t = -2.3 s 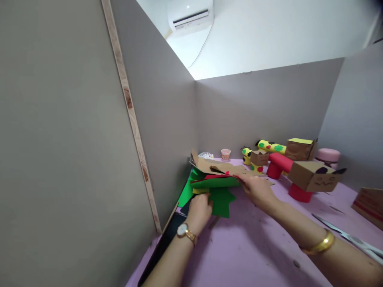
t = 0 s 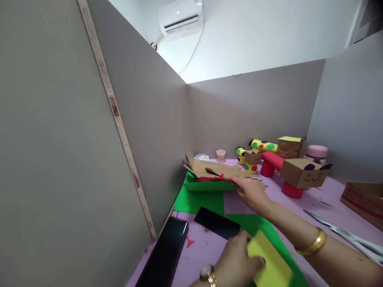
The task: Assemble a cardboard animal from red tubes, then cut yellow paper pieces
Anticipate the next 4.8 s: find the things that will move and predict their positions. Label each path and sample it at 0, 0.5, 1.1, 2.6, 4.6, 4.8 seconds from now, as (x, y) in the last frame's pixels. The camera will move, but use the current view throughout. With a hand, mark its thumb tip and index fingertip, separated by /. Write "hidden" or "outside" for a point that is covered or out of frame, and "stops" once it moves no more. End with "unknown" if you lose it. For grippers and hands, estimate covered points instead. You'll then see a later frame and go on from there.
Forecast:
stack of cardboard and red paper: (215, 171) (214, 172) (211, 170) (228, 197) (219, 190) (219, 186)
large green paper sheet: (209, 186) (207, 188) (206, 185) (266, 230) stops
yellow paper piece: (269, 261) outside outside outside hidden hidden
black paper strip: (217, 223) (218, 228) (214, 209) (184, 218) hidden hidden
left hand: (259, 258)/(253, 239) (225, 242)/(228, 225) (205, 210)/(213, 206) (189, 255)/(194, 254) (206, 218)/(202, 217) (239, 209)/(241, 200)
right hand: (234, 183)/(227, 180) (235, 184)/(227, 181) (237, 179)/(229, 176) (242, 231)/(231, 224) unknown

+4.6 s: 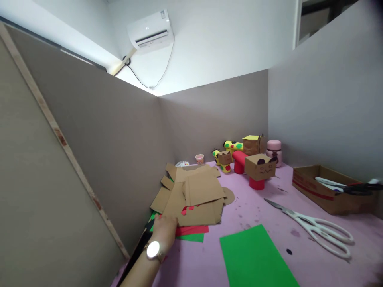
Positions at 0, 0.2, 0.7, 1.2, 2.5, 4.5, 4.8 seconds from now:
yellow paper piece: hidden hidden hidden outside (253, 256) (256, 277) (252, 282)
left hand: (178, 228)/(175, 227) (207, 212)/(211, 203) (227, 202)/(222, 196) (237, 222)/(233, 207) outside/(329, 275) outside/(250, 267) outside/(242, 263)

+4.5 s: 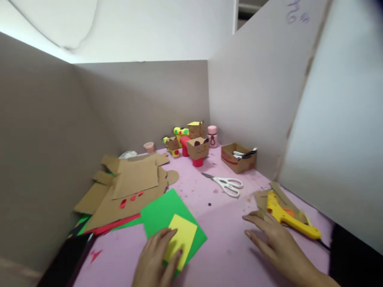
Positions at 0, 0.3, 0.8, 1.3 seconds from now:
yellow paper piece: (181, 239) (180, 245) (188, 253) (187, 244)
left hand: (177, 254)/(176, 234) (182, 261)/(173, 234) (177, 256)/(180, 238) (173, 245)/(183, 242)
right hand: (248, 231)/(240, 220) (196, 230)/(192, 228) (194, 244)/(195, 238) (193, 231)/(193, 240)

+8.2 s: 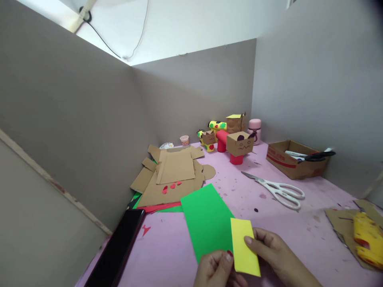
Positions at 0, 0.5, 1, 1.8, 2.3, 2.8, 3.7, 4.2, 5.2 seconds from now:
yellow paper piece: (245, 246) (244, 247) (244, 246) (243, 246) (238, 257) stops
right hand: (245, 237)/(241, 246) (244, 239)/(241, 248) (245, 238)/(241, 246) (242, 239)/(241, 248) (235, 254)/(242, 265) (237, 256)/(242, 265) (236, 254)/(244, 266) (237, 255)/(242, 264) (236, 249)/(248, 268)

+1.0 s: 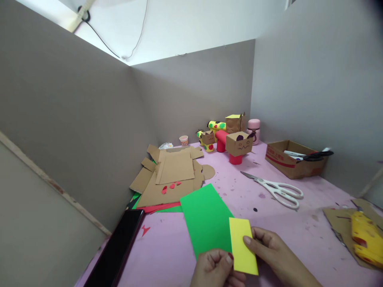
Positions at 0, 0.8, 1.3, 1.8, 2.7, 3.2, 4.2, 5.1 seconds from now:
yellow paper piece: (243, 246) (243, 246) (237, 257) (237, 257) (237, 260) (236, 260) (236, 258) (227, 249)
right hand: (244, 237)/(240, 246) (241, 238)/(240, 248) (234, 254)/(241, 265) (237, 255)/(242, 265) (235, 253)/(243, 265) (237, 254)/(242, 263) (236, 248)/(247, 268) (235, 257)/(245, 268)

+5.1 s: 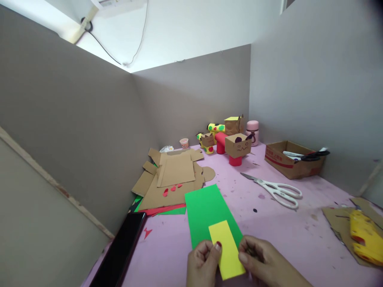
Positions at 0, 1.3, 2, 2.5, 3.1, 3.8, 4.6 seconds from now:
yellow paper piece: (227, 250) (215, 257) (246, 219) (243, 241) (245, 244) (237, 253) (226, 244)
left hand: (221, 243)/(215, 260) (214, 236)/(212, 246) (243, 227)/(240, 239) (248, 241)/(249, 242) (251, 246)/(255, 247) (241, 232)/(240, 248) (221, 216)/(218, 228)
right hand: (235, 257)/(245, 268) (232, 268)/(248, 282) (250, 221)/(253, 236) (244, 228)/(247, 240) (249, 217)/(251, 234) (237, 243)/(248, 256) (238, 252)/(237, 253)

